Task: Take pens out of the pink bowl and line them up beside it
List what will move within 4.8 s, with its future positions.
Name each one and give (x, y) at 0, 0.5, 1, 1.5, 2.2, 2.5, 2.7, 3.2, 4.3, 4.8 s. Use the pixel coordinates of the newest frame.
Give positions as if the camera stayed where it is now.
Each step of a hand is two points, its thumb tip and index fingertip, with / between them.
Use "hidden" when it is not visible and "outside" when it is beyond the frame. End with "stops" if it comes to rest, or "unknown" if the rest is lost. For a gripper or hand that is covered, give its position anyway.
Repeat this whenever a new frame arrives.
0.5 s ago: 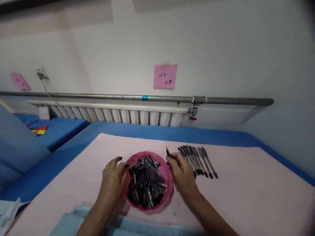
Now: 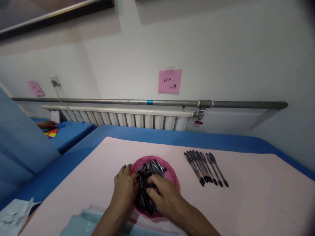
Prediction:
clear pen with black grip: (152, 186) (154, 179) (155, 179) (159, 176) (158, 177) (158, 175) (154, 179) (151, 179) (154, 181) (155, 181)
pen cap with black clip: hidden hidden hidden (129, 170) (131, 168) (132, 167) (132, 167) (139, 169) (141, 171) (142, 172)
left hand: (134, 181)/(138, 176) (136, 181)/(139, 175) (136, 179)/(139, 175) (130, 172)/(134, 170) (138, 177)/(140, 180) (138, 172)/(140, 173) (138, 168)/(137, 166) (142, 171)/(140, 167) (146, 174)/(143, 170) (146, 172)/(144, 171)
right hand: (151, 188)/(148, 192) (153, 181)/(151, 184) (153, 181)/(152, 184) (155, 176)/(155, 180) (156, 178)/(155, 181) (155, 177)/(154, 180) (153, 180)/(150, 183) (152, 182)/(149, 185) (154, 183)/(150, 184) (155, 184)/(154, 183)

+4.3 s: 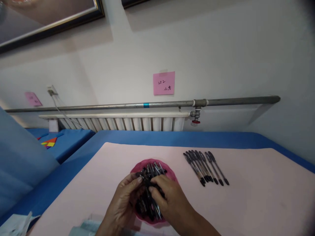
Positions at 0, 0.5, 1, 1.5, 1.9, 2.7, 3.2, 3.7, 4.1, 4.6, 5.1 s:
clear pen with black grip: (153, 186) (154, 185) (150, 181) (148, 181) (149, 182) (162, 173) (158, 176) (156, 176) stops
pen cap with black clip: (140, 176) (141, 176) (134, 173) (133, 172) (134, 173) (122, 169) (124, 174) (124, 175) (125, 175) (125, 176) (128, 172)
left hand: (144, 178)/(142, 174) (145, 177)/(143, 176) (137, 173)/(135, 172) (134, 172)/(133, 171) (134, 173)/(133, 172) (127, 169)/(127, 168) (126, 177)/(129, 172) (139, 209)/(143, 201) (133, 193)/(140, 190) (130, 178)/(133, 173) (130, 178)/(134, 178)
right hand: (153, 187)/(150, 189) (155, 188)/(153, 188) (156, 186)/(153, 188) (154, 188)/(151, 186) (154, 187)/(152, 187) (164, 176)/(161, 176) (159, 179)/(156, 175) (157, 179)/(154, 177) stops

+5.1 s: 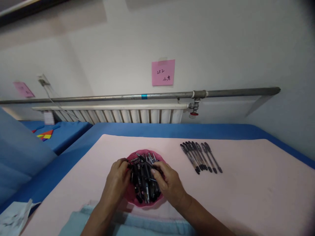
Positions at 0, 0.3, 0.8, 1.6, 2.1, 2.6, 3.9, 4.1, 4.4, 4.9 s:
clear pen with black grip: (154, 167) (155, 167) (154, 168) (154, 168) (154, 168) (153, 168) (162, 155) stops
left hand: (128, 167)/(131, 167) (123, 167)/(127, 165) (128, 177)/(130, 170) (131, 181)/(131, 170) (129, 180)/(131, 166) (129, 177)/(131, 170) (127, 162)/(126, 160) (130, 165)/(129, 163) (125, 164)/(123, 160) (124, 166)/(127, 166)
right hand: (154, 169)/(151, 168) (154, 169)/(151, 169) (153, 170)/(151, 169) (153, 170)/(151, 170) (153, 170)/(151, 170) (153, 171)/(151, 170) (163, 158)/(161, 160) stops

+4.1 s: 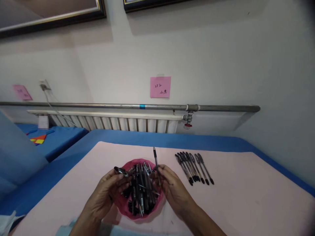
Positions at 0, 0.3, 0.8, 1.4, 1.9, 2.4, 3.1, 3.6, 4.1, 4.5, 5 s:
pen cap with black clip: (121, 171) (117, 170) (117, 173) hidden hidden hidden (131, 188) stops
left hand: (126, 174)/(125, 171) (121, 173)/(119, 169) (120, 174)/(122, 175) (137, 200)/(144, 199) (141, 206)/(145, 208) unknown
right hand: (157, 167)/(156, 169) (156, 168)/(155, 168) (157, 167)/(156, 169) (155, 170)/(155, 171) (155, 170)/(155, 171) (154, 170)/(155, 170) (157, 167)/(157, 168) (155, 169)/(154, 172) (155, 172)/(153, 173) (152, 173)/(153, 173) (152, 173)/(150, 173)

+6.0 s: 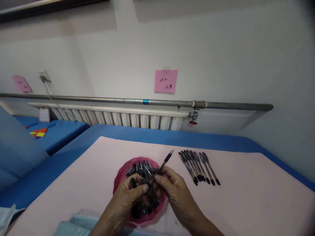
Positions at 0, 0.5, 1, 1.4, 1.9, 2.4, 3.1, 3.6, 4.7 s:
clear pen with black grip: (161, 167) (162, 168) (144, 194) (134, 194) (132, 189) (142, 179) (182, 162) (185, 169) (185, 169)
pen cap with black clip: (133, 184) (135, 186) (123, 175) (121, 174) (122, 175) (134, 168) (180, 158) stops
clear pen barrel with black grip: hidden hidden hidden hidden hidden hidden hidden (156, 177) (153, 170)
left hand: (149, 184)/(144, 185) (151, 185)/(147, 188) (127, 166)/(128, 165) (120, 163)/(122, 161) (123, 163)/(127, 162) (134, 169)/(139, 165) (126, 167)/(127, 166) (136, 186)/(141, 187) (119, 170)/(123, 169)
right hand: (154, 174)/(154, 174) (154, 174)/(158, 177) (146, 193)/(145, 198) (144, 204)/(142, 212) (144, 203)/(141, 209) unknown

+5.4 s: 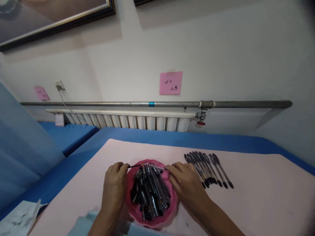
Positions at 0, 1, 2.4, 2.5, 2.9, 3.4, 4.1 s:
thin black pen refill: (134, 166) (136, 168) (146, 164) (147, 163) (121, 159) (124, 159) (132, 159)
clear pen barrel with black grip: (162, 168) (160, 170) (155, 176) (155, 175) (151, 183) stops
left hand: (125, 170)/(129, 165) (126, 171)/(131, 166) (151, 177)/(151, 174) (155, 180)/(156, 180) (131, 164)/(130, 162) (135, 165)/(132, 165) (140, 169)/(141, 167)
right hand: (170, 171)/(163, 169) (171, 172)/(164, 168) (156, 187)/(156, 186) (157, 186)/(156, 186) (157, 192)/(155, 193) (158, 193)/(155, 195) (156, 193)/(154, 195)

